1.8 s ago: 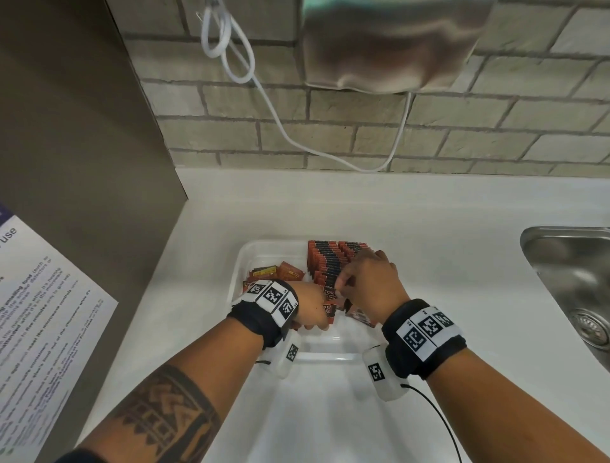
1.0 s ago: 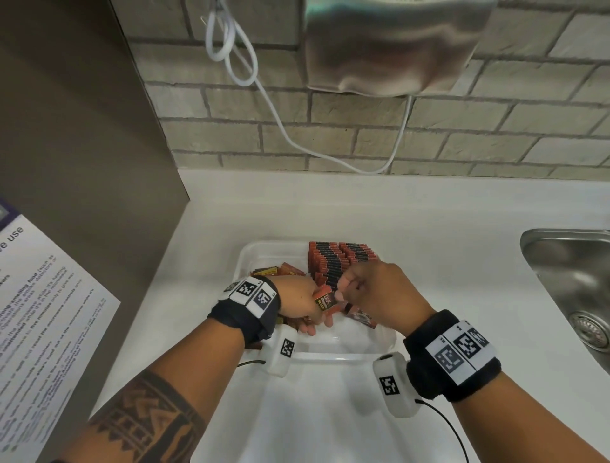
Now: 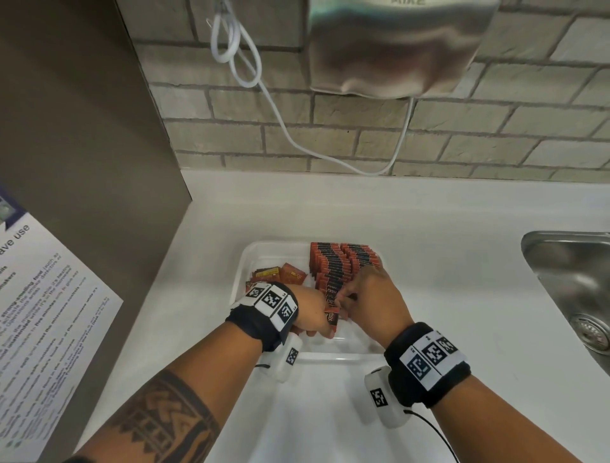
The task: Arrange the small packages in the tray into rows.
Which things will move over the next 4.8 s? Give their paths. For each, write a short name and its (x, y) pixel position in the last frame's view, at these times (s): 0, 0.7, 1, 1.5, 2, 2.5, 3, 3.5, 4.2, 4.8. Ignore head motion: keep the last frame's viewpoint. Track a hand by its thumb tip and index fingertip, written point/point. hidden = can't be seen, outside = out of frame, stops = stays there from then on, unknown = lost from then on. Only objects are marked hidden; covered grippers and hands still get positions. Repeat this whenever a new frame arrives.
orange and black coffee sachet: (312, 284) (321, 280) (326, 278) (331, 266) (335, 307) (336, 306) (331, 305) hidden hidden hidden
bunch of orange coffee sachets: (280, 275) (280, 275) (280, 275) (280, 275) (280, 275) (280, 275) (276, 282) (271, 289) (271, 286) (275, 258)
left hand: (334, 332)/(312, 333) (328, 326)/(318, 328) (332, 303)/(341, 304) (341, 293)/(335, 279) (326, 331)/(333, 321) (328, 331)/(329, 324) (301, 296)/(301, 305) (264, 309)/(249, 248) (255, 310)/(249, 248) (263, 310)/(246, 242)
right hand: (340, 300)/(340, 303) (350, 288)/(342, 285) (343, 281)/(341, 281) (349, 258)/(349, 263) (342, 298)/(341, 300) (344, 302)/(343, 297) (346, 292)/(338, 299) (263, 262)/(279, 271) (278, 292)/(278, 284) (278, 245)/(282, 238)

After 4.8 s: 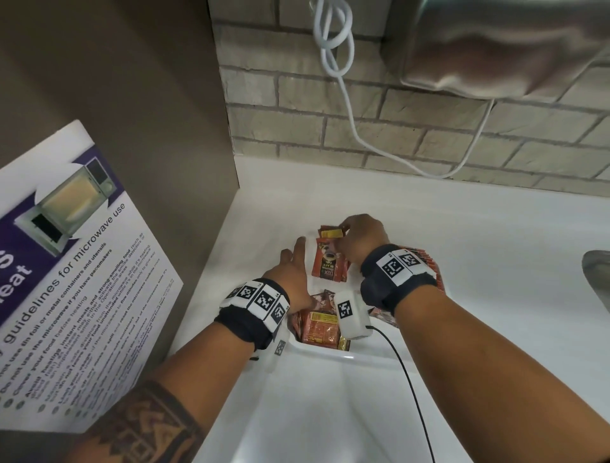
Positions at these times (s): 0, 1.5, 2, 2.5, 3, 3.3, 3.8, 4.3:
bunch of orange coffee sachets: (330, 255) (371, 229) (362, 231) (352, 223) (352, 225) (346, 223) (350, 240) (344, 223)
left hand: (318, 307)/(303, 236) (389, 243)/(385, 209) (382, 247)/(383, 218) (380, 224)/(365, 203) (366, 214)/(368, 202) (368, 214)/(354, 201) (351, 208)/(363, 218) (362, 210)/(353, 201)
right hand: (335, 242)/(338, 235) (395, 227)/(401, 218) (384, 271)/(395, 256) (399, 236)/(390, 221) (385, 249)/(384, 217) (394, 241)/(389, 213) (397, 224)/(404, 211) (396, 224)/(391, 224)

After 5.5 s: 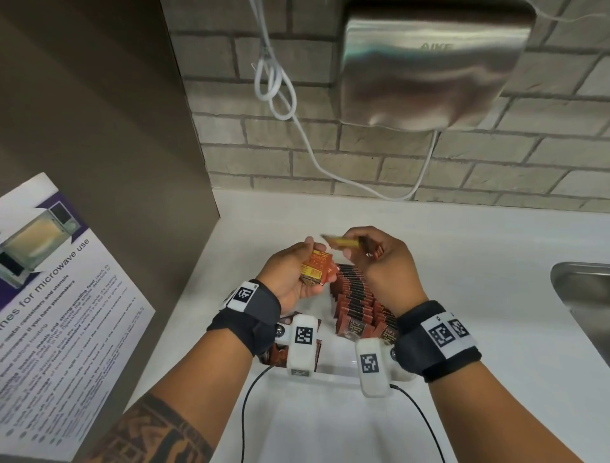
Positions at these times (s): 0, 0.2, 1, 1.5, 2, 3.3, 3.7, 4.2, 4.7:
bunch of orange coffee sachets: (317, 267) (312, 255) (316, 255) (319, 256) (323, 254) (362, 262) (351, 262) (344, 272) (335, 262)
left hand: (311, 235)/(324, 248) (328, 247)/(325, 240) (318, 242)/(318, 226) (311, 244)/(318, 237) (335, 256)/(327, 239) (305, 228)/(326, 226) (333, 247)/(335, 231) (357, 306)/(364, 234) (336, 280)/(350, 230)
right hand: (347, 251)/(344, 239) (352, 257)/(339, 242) (344, 254)/(345, 233) (346, 250)/(344, 241) (345, 248)/(352, 233) (341, 247)/(341, 237) (334, 255)/(327, 243) (326, 261)/(317, 253) (323, 257)/(318, 261)

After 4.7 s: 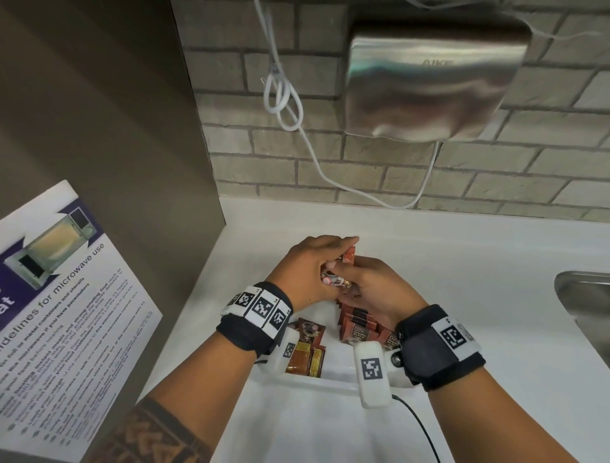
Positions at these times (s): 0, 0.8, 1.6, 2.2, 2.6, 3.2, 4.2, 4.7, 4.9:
bunch of orange coffee sachets: (339, 268) (318, 253) (301, 248) hidden hidden hidden hidden hidden hidden
orange and black coffee sachet: hidden hidden (321, 244) (316, 278) (319, 278) (321, 278) hidden hidden hidden
left hand: (341, 286)/(355, 237) (329, 239)/(342, 233) (326, 259)/(322, 246) (310, 310)/(312, 308) (311, 305)/(310, 305) (313, 304)/(313, 302) (312, 296)/(306, 298) (316, 303)/(311, 304) (314, 303)/(309, 304)
right hand: (328, 263)/(323, 267) (334, 243)/(343, 229) (331, 229)/(329, 231) (321, 266)/(322, 268) (331, 271)/(326, 272) (329, 258)/(322, 258) (334, 261)/(328, 264) (336, 270)/(326, 277) (336, 273)/(327, 277)

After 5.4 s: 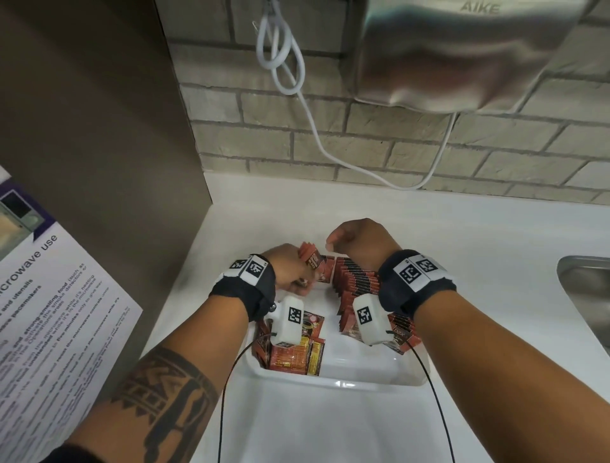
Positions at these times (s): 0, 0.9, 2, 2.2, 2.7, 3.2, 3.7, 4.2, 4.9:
bunch of orange coffee sachets: (308, 253) (308, 271) (308, 264) (308, 263) (290, 254) hidden hidden hidden (300, 250)
left hand: (316, 282)/(315, 278) (313, 294)/(309, 292) (313, 296)/(310, 297) (314, 289)/(312, 286) (305, 277)/(293, 279) (300, 289)/(293, 288) (317, 300)/(312, 305) (318, 298)/(312, 305) (328, 263)/(321, 262)
right hand: (329, 245)/(329, 246) (333, 243)/(330, 247) (342, 253)/(327, 259) (332, 257)/(324, 258) (336, 239)/(333, 244) (340, 252)/(330, 259) (334, 261)/(328, 270) (336, 260)/(327, 266) (330, 241)/(333, 242)

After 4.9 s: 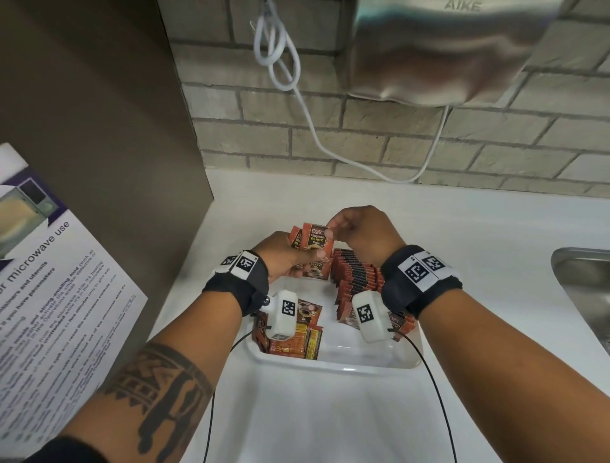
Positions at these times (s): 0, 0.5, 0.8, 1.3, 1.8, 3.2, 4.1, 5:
orange and black coffee sachet: (318, 249) (317, 260) (316, 261) (317, 260) (319, 262) hidden hidden hidden
left hand: (324, 253)/(318, 253) (314, 282)/(313, 283) (317, 288)/(311, 290) (317, 288)/(311, 293) (317, 288)/(311, 290) (309, 290)/(309, 288) (310, 287)/(309, 286) (314, 281)/(310, 286)
right hand: (327, 231)/(329, 232) (331, 249)/(326, 255) (333, 251)/(324, 260) (335, 253)/(328, 264) (332, 246)/(326, 246) (329, 258)/(324, 268) (332, 251)/(324, 252) (336, 253)/(327, 259)

